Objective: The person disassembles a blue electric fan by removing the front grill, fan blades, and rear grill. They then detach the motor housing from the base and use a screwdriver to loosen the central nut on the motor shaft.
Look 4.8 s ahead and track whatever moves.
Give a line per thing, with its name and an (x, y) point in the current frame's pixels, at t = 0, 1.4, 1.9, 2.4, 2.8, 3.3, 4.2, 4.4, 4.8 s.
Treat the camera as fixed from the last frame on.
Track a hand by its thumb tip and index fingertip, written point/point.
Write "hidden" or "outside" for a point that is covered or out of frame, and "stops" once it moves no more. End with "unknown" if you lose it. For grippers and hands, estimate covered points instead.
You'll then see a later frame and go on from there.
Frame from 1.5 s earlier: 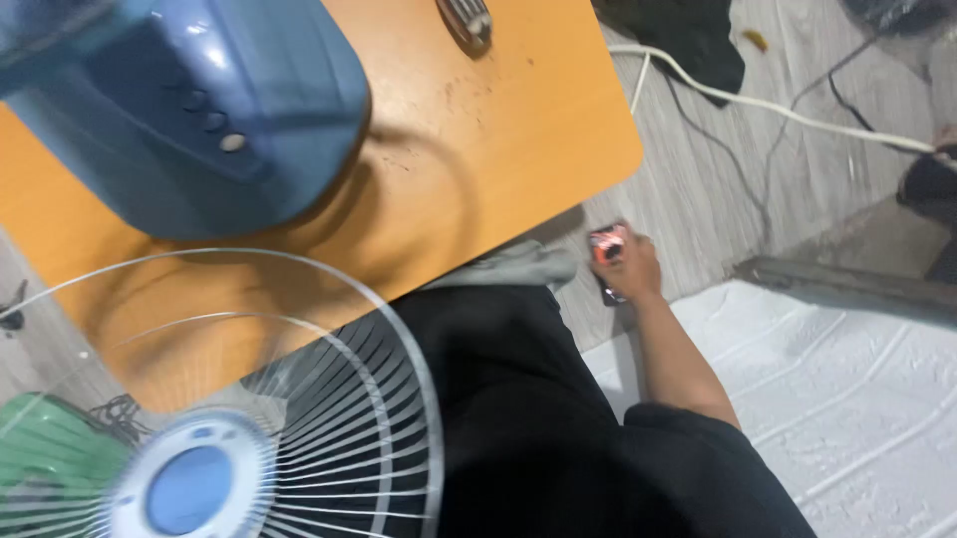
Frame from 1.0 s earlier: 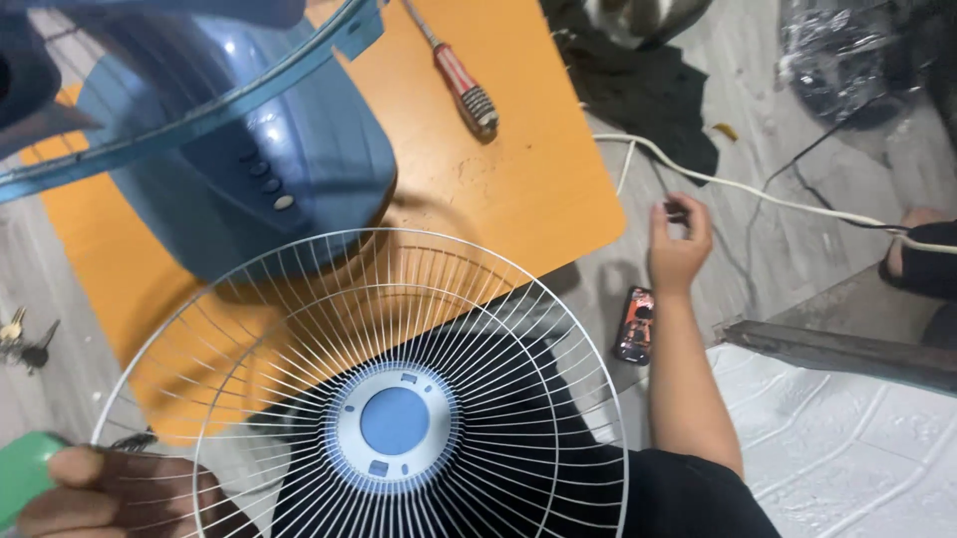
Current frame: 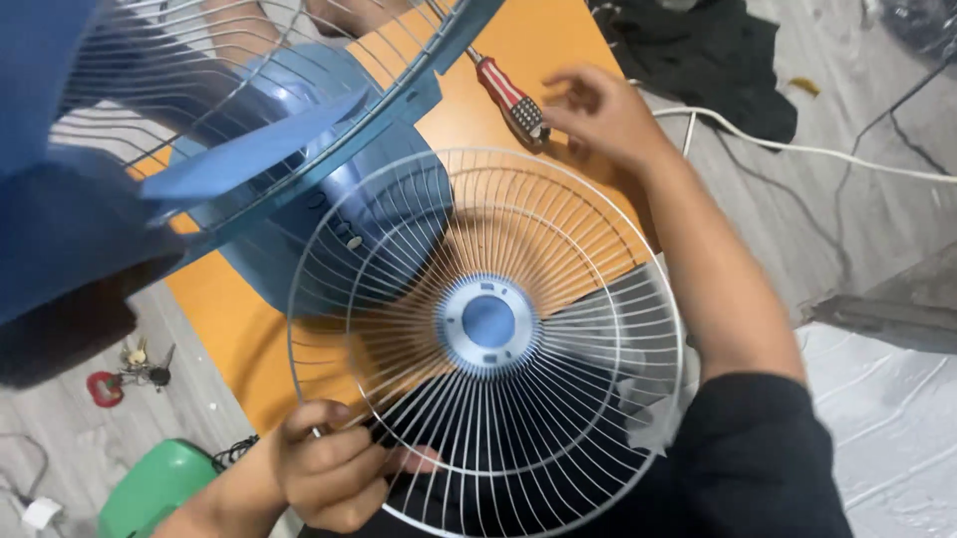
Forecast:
white wire front grill: (487, 321) (554, 207) (573, 240) (544, 226) (549, 217) (551, 217) (543, 225) stops
red-handled screwdriver: (487, 70) (747, 128) (785, 128) (748, 129) (765, 129) (764, 140) (567, 242) (563, 247) (580, 207)
left hand: (426, 449)/(381, 477) (454, 278)/(433, 275) (457, 287)/(383, 209) (419, 293)/(355, 220) (417, 287)/(359, 219) stops
right hand: (546, 122)/(548, 89) (726, 94)/(721, 98) (746, 159)/(746, 125) (725, 159)/(725, 125) (741, 160)/(743, 124) (743, 165)/(748, 132) (600, 249)/(600, 208) (598, 255)/(602, 214) (626, 216)/(623, 172)

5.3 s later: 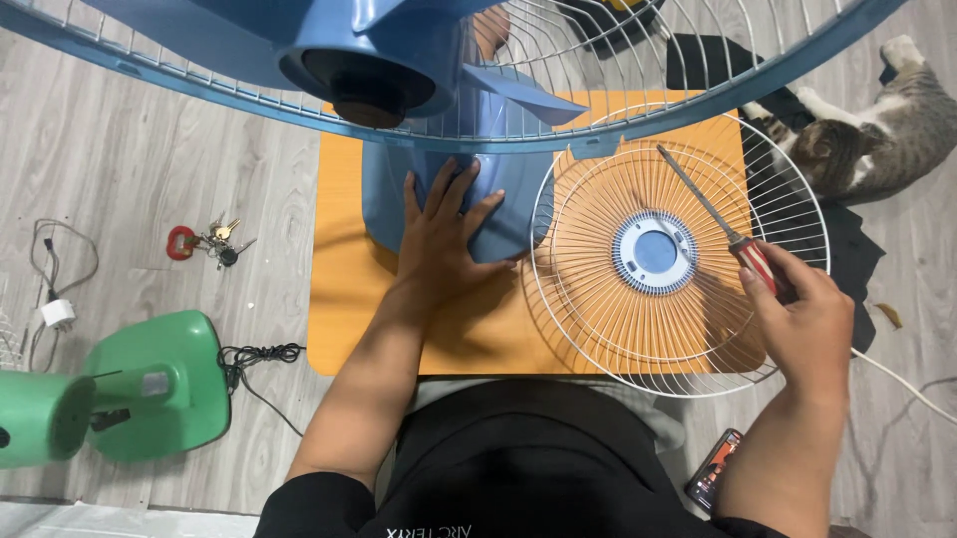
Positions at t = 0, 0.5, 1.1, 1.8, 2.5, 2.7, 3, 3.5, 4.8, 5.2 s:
red-handled screwdriver: (737, 242) (557, 360) (464, 312) (466, 290) stops
blue fan blades: (374, 42) (374, 42) (374, 42) (374, 42) (374, 42) (374, 42) (378, 29) (376, 26) (361, 3) (355, 4)
black blade cap: (366, 90) (366, 90) (366, 90) (366, 90) (374, 89) (391, 86) (390, 86) (388, 89) (361, 75) (343, 78)
left hand: (522, 262)/(500, 192) (497, 345)/(505, 328) (422, 299)/(414, 288) (413, 283)/(404, 278) (405, 128)/(323, 86) (400, 132)/(343, 74) (436, 108)/(344, 131) (432, 99)/(323, 76) (376, 94)/(323, 111) (356, 101)/(336, 144)
right hand: (748, 279)/(769, 245) (589, 396)/(581, 367) (503, 375)/(487, 363) (504, 391)/(487, 391) (505, 378)/(494, 378) (507, 380)/(497, 380) (509, 379)/(500, 379) (516, 417)/(491, 403) outside outside

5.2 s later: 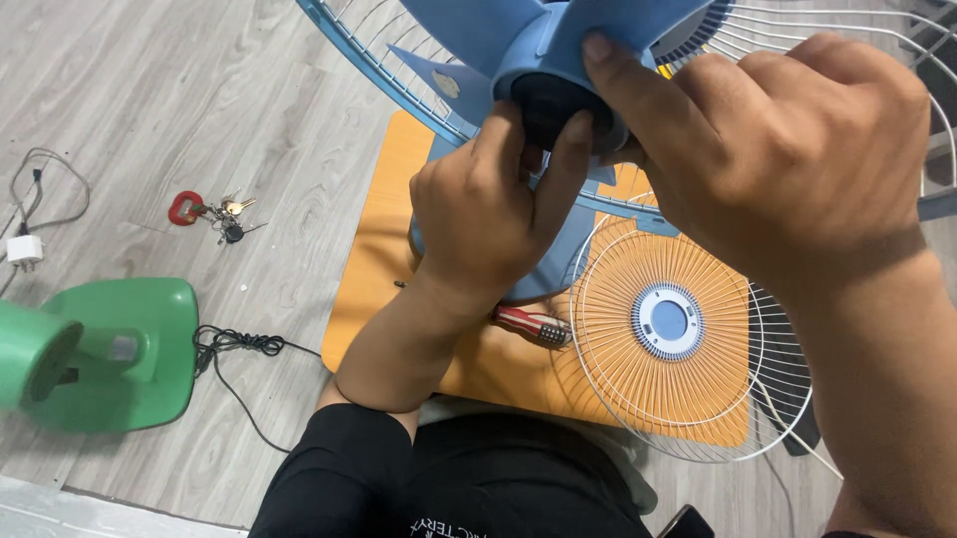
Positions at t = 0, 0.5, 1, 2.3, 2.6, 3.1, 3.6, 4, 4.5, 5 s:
blue fan blades: (561, 57) (567, 55) (583, 85) (581, 60) (583, 62) (583, 57) (588, 57) (590, 61) (588, 56) (591, 49)
black blade cap: (556, 109) (564, 111) (560, 141) (543, 108) (530, 113) (534, 104) (533, 107) (555, 106) (552, 99) (552, 96)
left hand: (584, 129)/(532, 157) (582, 135)/(529, 136) (575, 144)/(523, 140) (555, 140)/(564, 93) (564, 166)/(568, 171) (610, 175)/(620, 173) (583, 141)/(544, 123) (590, 141)/(571, 115) (589, 148)/(602, 141) (602, 168)/(618, 153)
right hand: (634, 45)/(629, 48) (626, 72)/(652, 82) (644, 97)/(618, 81) (645, 106)/(634, 70) (623, 140)/(637, 91) (632, 140)/(643, 82) (617, 147)/(642, 90) (624, 146)/(655, 92) (628, 135)/(658, 80) (633, 138)/(661, 79)

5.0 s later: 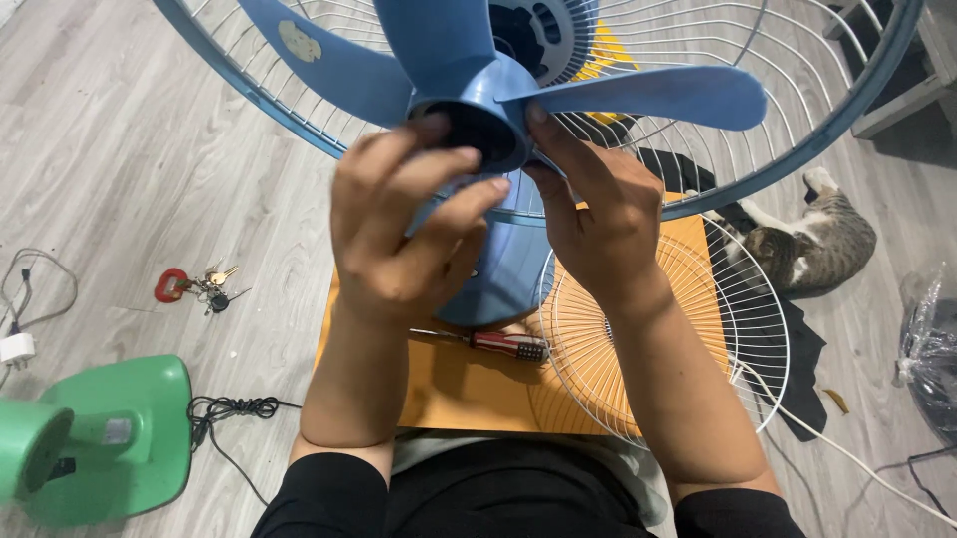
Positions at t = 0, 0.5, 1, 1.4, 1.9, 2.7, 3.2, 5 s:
blue fan blades: (478, 93) (481, 94) (483, 94) (478, 95) (477, 109) (479, 204) (838, 392) hidden
black blade cap: (470, 134) (469, 133) (474, 137) (469, 142) (377, 241) (213, 188) (372, 288) hidden
left hand: (495, 194)/(502, 180) (486, 165)/(499, 157) (485, 158)/(483, 138) (482, 158)/(438, 127) (436, 250)/(339, 268) (174, 221)/(181, 147) (356, 350)/(363, 224) (550, 280)/(557, 241)
right hand: (535, 163)/(537, 111) (532, 162)/(537, 113) (534, 163)/(536, 113) (533, 161)/(535, 112) (536, 152)/(535, 116) (544, 222)/(526, 223) (885, 429)/(912, 401) unknown

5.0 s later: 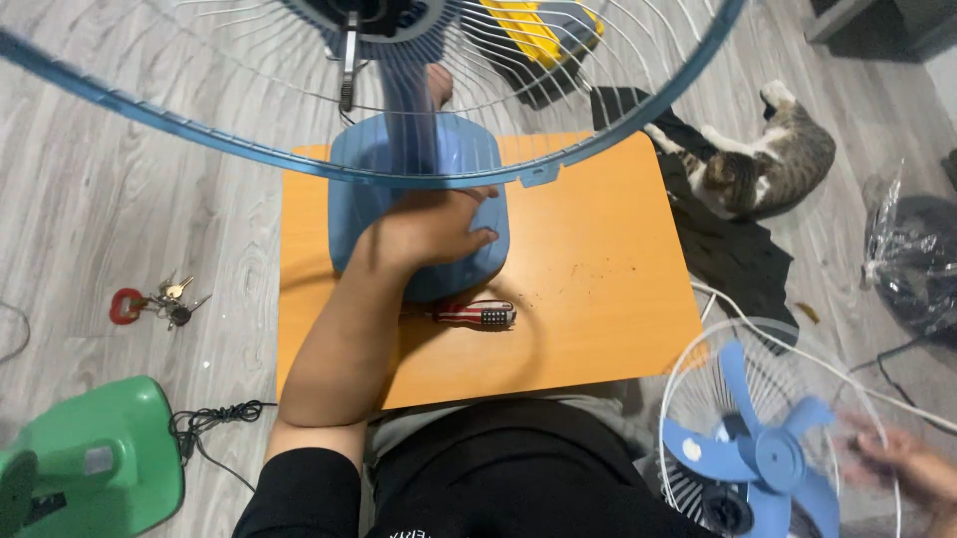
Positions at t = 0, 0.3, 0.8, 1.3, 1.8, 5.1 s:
black grill lock nut: (359, 12) (359, 12) (359, 12) (359, 12) hidden (399, 26)
left hand: (488, 235)/(492, 194) (513, 297)/(539, 247) (371, 103)/(290, 65) (382, 119)/(269, 21) (398, 40)/(262, 2) (455, 172)/(422, 88)

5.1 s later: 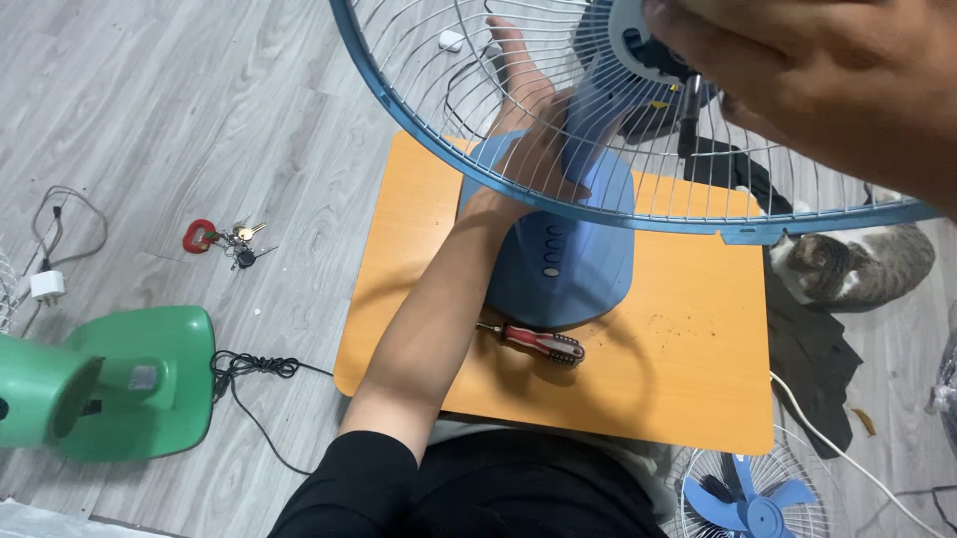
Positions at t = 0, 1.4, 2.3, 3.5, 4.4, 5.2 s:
black grill lock nut: (665, 52) (681, 35) (684, 32) (700, 18) (698, 17) hidden
right hand: (744, 68)/(671, 15) (743, 29)/outside (727, 6)/outside outside (723, 23)/outside (679, 19)/(650, 13)

